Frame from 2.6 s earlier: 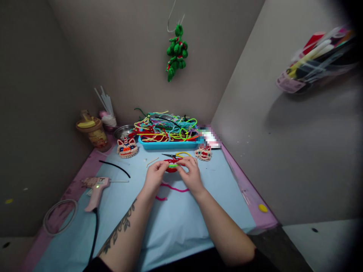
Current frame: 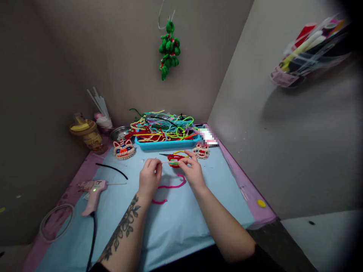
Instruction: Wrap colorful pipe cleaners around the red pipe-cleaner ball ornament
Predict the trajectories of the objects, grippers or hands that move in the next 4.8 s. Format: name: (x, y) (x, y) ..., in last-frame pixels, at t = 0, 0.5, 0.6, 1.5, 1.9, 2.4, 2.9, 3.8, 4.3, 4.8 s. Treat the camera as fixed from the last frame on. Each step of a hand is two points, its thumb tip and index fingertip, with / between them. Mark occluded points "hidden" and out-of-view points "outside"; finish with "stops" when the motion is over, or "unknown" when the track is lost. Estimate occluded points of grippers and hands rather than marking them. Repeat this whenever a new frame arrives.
pale pink pipe cleaner: (164, 162) (174, 168) (175, 169) (166, 166) (166, 166) (166, 167) (165, 166) (166, 166) (168, 165) (172, 168)
left hand: (160, 165)/(162, 165) (173, 175)/(173, 177) (174, 176)/(174, 178) (159, 165)/(164, 165) (163, 166)/(166, 164) (165, 168)/(166, 167) (163, 166)/(164, 165) (164, 167)/(167, 165) (167, 168)/(170, 161) (184, 183)/(189, 185)
right hand: (179, 161)/(178, 163) (178, 163)/(177, 164) (178, 163)/(177, 164) (175, 165)/(174, 166) (175, 164)/(173, 166) (174, 164)/(173, 166) (175, 164)/(174, 166) (173, 165)/(172, 165) (176, 164)/(173, 164) (172, 168)/(170, 170)

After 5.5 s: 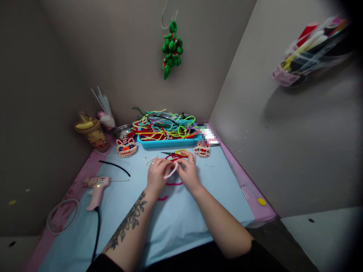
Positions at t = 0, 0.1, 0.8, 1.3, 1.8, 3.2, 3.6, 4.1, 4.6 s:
red pipe-cleaner ball ornament with green stripes: (172, 162) (172, 162) (175, 166) (175, 169) (174, 164) (174, 166) (174, 166) (174, 164) (175, 157)
pale pink pipe cleaner: (171, 172) (170, 173) (174, 159) (173, 157) (175, 151) (176, 157) (178, 159) (176, 160) (169, 169)

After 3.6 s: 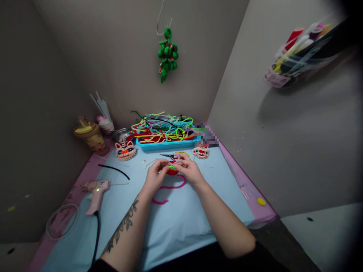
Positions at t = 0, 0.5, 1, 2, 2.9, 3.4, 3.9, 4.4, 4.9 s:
red pipe-cleaner ball ornament with green stripes: (172, 168) (172, 166) (174, 159) (173, 161) (172, 168) (172, 168) (172, 174) (174, 180) (175, 181)
pale pink pipe cleaner: (176, 161) (174, 162) (167, 171) hidden (170, 160) (168, 159) (171, 165) stops
left hand: (168, 167)/(169, 163) (168, 166)/(168, 164) (169, 166)/(169, 165) (174, 167)/(172, 170) (172, 169)/(173, 166) (168, 166)/(169, 164) (170, 167)/(170, 171) (173, 170)/(171, 173) (174, 169)/(173, 174)

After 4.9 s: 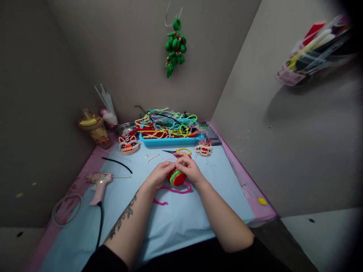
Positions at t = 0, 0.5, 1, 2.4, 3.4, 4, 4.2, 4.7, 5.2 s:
red pipe-cleaner ball ornament with green stripes: (178, 177) (176, 163) (173, 160) (174, 162) (169, 171) (171, 166) (174, 162) stops
pale pink pipe cleaner: (173, 160) (173, 160) (166, 164) (167, 165) (161, 155) (161, 154) (164, 153) (170, 155) (170, 156)
left hand: (177, 165)/(176, 169) (174, 162)/(172, 161) (174, 161)/(172, 161) (178, 162)/(177, 163) (168, 159)/(166, 156) (166, 157)/(164, 156) (166, 156)/(164, 158) (173, 162)/(170, 159) (170, 158)/(169, 163)
right hand: (175, 165)/(176, 167) (181, 160)/(178, 154) (178, 161)/(173, 156) (179, 161)/(178, 157) (175, 168)/(170, 166) (178, 161)/(177, 163) (181, 157)/(181, 161) (180, 159)/(180, 163) (186, 155)/(181, 156)

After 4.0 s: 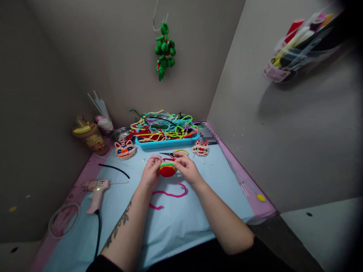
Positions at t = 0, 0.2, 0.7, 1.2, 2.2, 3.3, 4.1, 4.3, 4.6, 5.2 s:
pale pink pipe cleaner: (157, 157) (160, 156) (166, 158) (166, 159) (171, 160) (162, 162) (159, 160) (161, 162) stops
left hand: (162, 160)/(160, 159) (162, 159)/(161, 161) (169, 164)/(167, 162) (166, 161)/(165, 166) (170, 165)/(171, 164) (169, 167)/(162, 159) (165, 162)/(159, 155) (167, 165)/(163, 156) (167, 165)/(165, 157) (166, 162)/(160, 154)
right hand: (174, 163)/(173, 166) (177, 159)/(178, 163) (177, 161)/(177, 165) (182, 156)/(177, 158) (174, 163)/(173, 166) (173, 165)/(173, 168) (179, 159)/(177, 159) (177, 161)/(175, 161) (173, 167)/(173, 171) (171, 168)/(170, 165)

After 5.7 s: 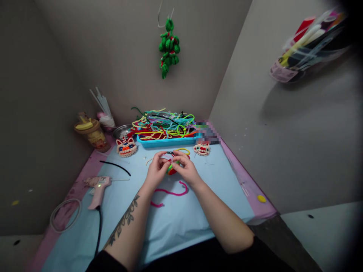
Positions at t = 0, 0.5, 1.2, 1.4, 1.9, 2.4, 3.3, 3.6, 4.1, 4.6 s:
pale pink pipe cleaner: (167, 159) (167, 161) (166, 165) (163, 163) (168, 164) (166, 164) (168, 163) (168, 162) (162, 157) (173, 145)
left hand: (171, 163)/(166, 154) (173, 165)/(167, 157) (170, 165)/(162, 159) (168, 163)/(160, 157) (171, 165)/(165, 153) (171, 164)/(162, 152) (169, 161)/(161, 153) (171, 163)/(165, 153) (163, 158)/(165, 157) (157, 156)/(150, 149)
right hand: (173, 165)/(172, 162) (172, 166)/(173, 168) (173, 168)/(169, 168) (173, 168)/(166, 164) (173, 163)/(171, 165) (171, 165)/(171, 169) (175, 159)/(174, 164) (173, 163)/(173, 165) (179, 157)/(178, 161) (180, 156)/(180, 160)

